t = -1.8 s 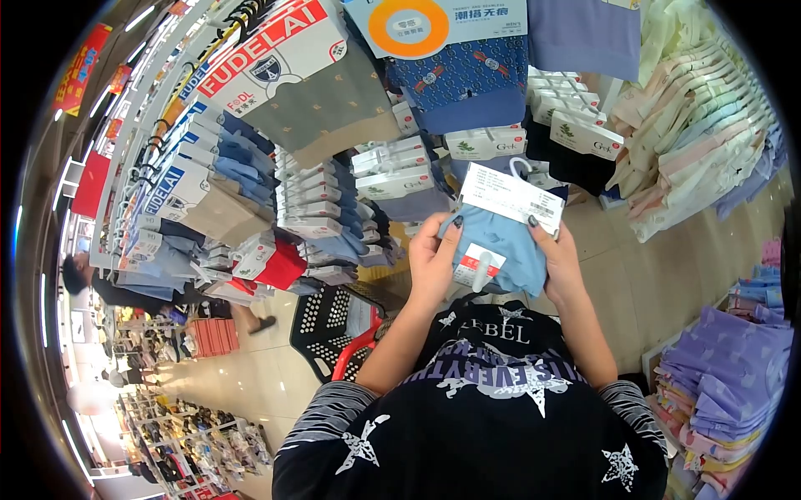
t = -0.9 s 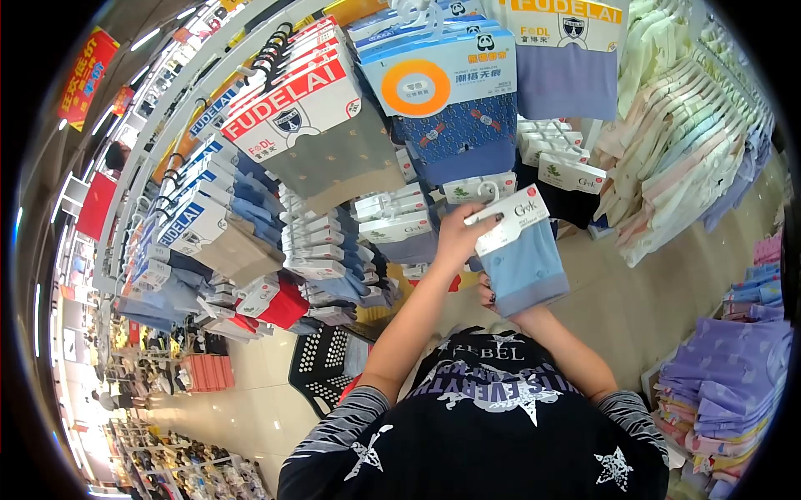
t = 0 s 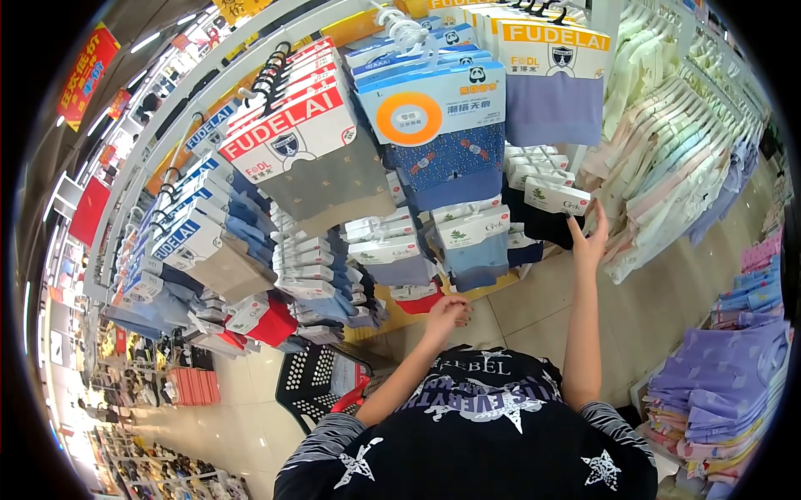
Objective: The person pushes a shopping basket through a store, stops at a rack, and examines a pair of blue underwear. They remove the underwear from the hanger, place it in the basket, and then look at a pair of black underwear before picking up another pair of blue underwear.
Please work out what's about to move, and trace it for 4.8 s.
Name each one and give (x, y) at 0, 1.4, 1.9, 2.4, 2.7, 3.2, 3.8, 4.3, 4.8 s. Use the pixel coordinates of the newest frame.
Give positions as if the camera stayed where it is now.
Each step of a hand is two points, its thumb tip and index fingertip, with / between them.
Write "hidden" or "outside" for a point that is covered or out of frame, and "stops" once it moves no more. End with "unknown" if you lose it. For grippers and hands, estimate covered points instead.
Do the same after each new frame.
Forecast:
black underwear with white card: (551, 215) (468, 297) (489, 293) (463, 296) (457, 302) (471, 311) (482, 311) (512, 299) (512, 292)
left hand: (461, 305)/(463, 300) (428, 292)/(438, 279) (457, 297)/(462, 283) (422, 290)/(434, 280) (418, 293)/(429, 281) (418, 292)/(446, 283) (468, 349)/(475, 333) (486, 324)/(483, 290) (505, 286)/(506, 270)
right hand: (578, 219)/(604, 204) (491, 262)/(492, 240) (522, 254)/(524, 232) (491, 279)/(492, 248) (482, 302)/(485, 266) (508, 294)/(487, 297) (474, 312)/(458, 297) (508, 291)/(496, 279) (540, 289)/(544, 271)

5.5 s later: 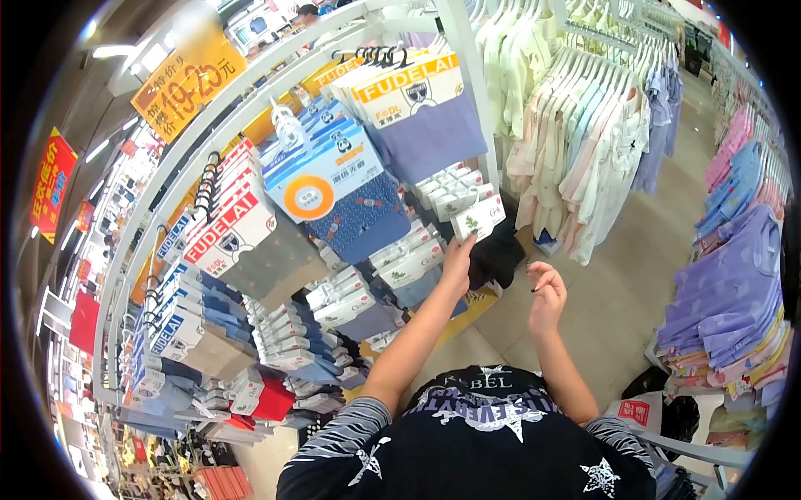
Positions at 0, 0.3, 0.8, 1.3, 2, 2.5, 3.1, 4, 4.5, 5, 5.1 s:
black underwear with white card: (489, 242) (479, 228) stops
black shopping basket with red handle: (318, 431) (318, 431) (318, 431) (318, 431) (318, 431) (323, 456) (322, 453) (329, 459) (336, 460) (339, 469) (340, 469)
left hand: (472, 235)/(474, 229) (460, 277)/(460, 267) (428, 352)/(438, 351) (422, 357)/(426, 340) (413, 378)/(418, 365) (355, 444)/(354, 450) (372, 479)/(371, 473) (373, 458)/(373, 456) (364, 444)/(365, 446) (356, 437)/(358, 439) (359, 437)/(360, 438)
right hand: (539, 287)/(540, 288) (504, 291)/(502, 290) (432, 363)/(411, 357) (427, 351)/(401, 346) (424, 373)/(409, 374) (512, 350)/(510, 350) (494, 349)/(494, 348) (503, 362)/(506, 359) (509, 355)/(511, 358) (489, 354)/(492, 358) (487, 354)/(489, 358)

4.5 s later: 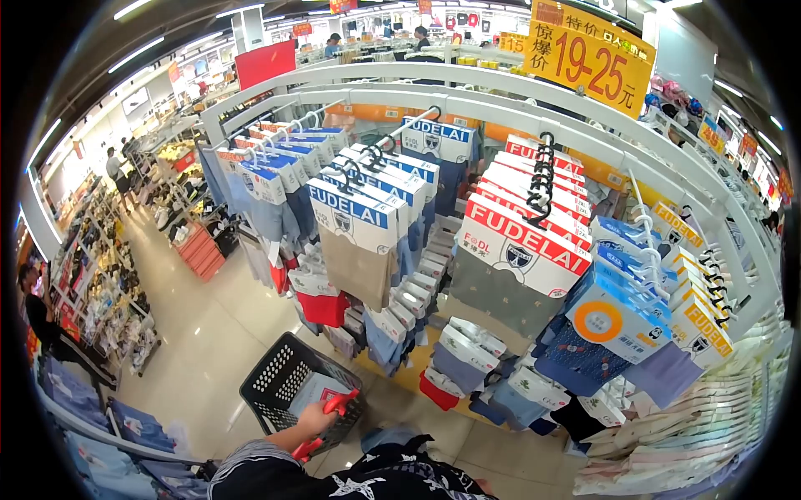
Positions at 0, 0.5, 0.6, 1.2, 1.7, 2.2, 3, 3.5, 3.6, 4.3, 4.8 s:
black shopping basket with red handle: (302, 392) (296, 399) (296, 399) (307, 398) (315, 401) (314, 403) (319, 410) (331, 412) stops
left hand: (335, 415)/(333, 413) (340, 406)/(337, 405) (341, 407)/(338, 406) (352, 429)/(348, 421) (361, 437)/(356, 428) (363, 436)/(357, 429) (368, 441)/(361, 433) (381, 455)/(375, 445) (381, 455)/(376, 443) (379, 451)/(371, 439) (374, 443)/(373, 433)
right hand: (471, 478)/(468, 479) (466, 464)/(463, 466) (466, 462)/(462, 465) (470, 464)/(466, 466) (468, 463)/(464, 466) (470, 473)/(465, 475) (467, 482)/(466, 484) (469, 482)/(467, 482) (469, 483)/(467, 484) (467, 478)/(463, 480) (482, 459)/(478, 459)

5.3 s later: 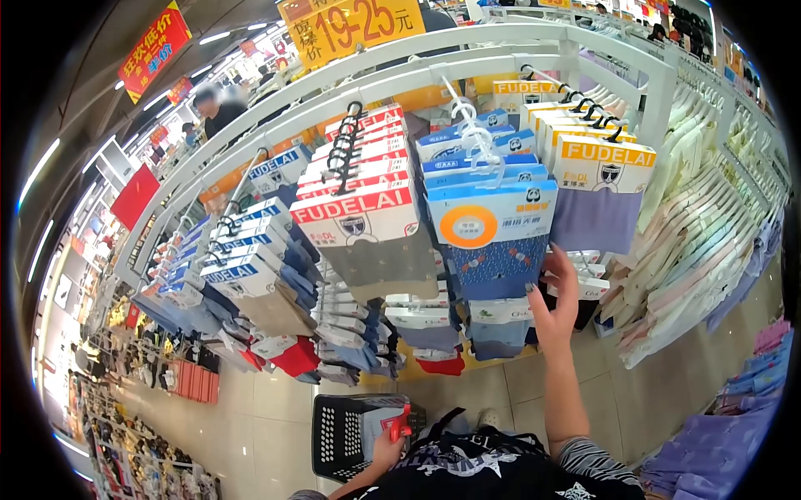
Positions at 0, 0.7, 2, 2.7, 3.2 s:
black shopping basket with red handle: (364, 436) (360, 438) (346, 439) stops
dark blue patterned underwear with orange-circle card: (494, 241) (502, 256) (461, 355) (362, 371) (352, 373)
left hand: (403, 437)/(399, 433) (403, 438)/(400, 434) (424, 383)/(423, 352) (335, 401)/(329, 378) (318, 393)/(317, 372)
right hand: (533, 292)/(552, 257) (536, 273)/(541, 261) (496, 356)/(501, 350) (393, 358)/(389, 361) (399, 365)/(378, 357)

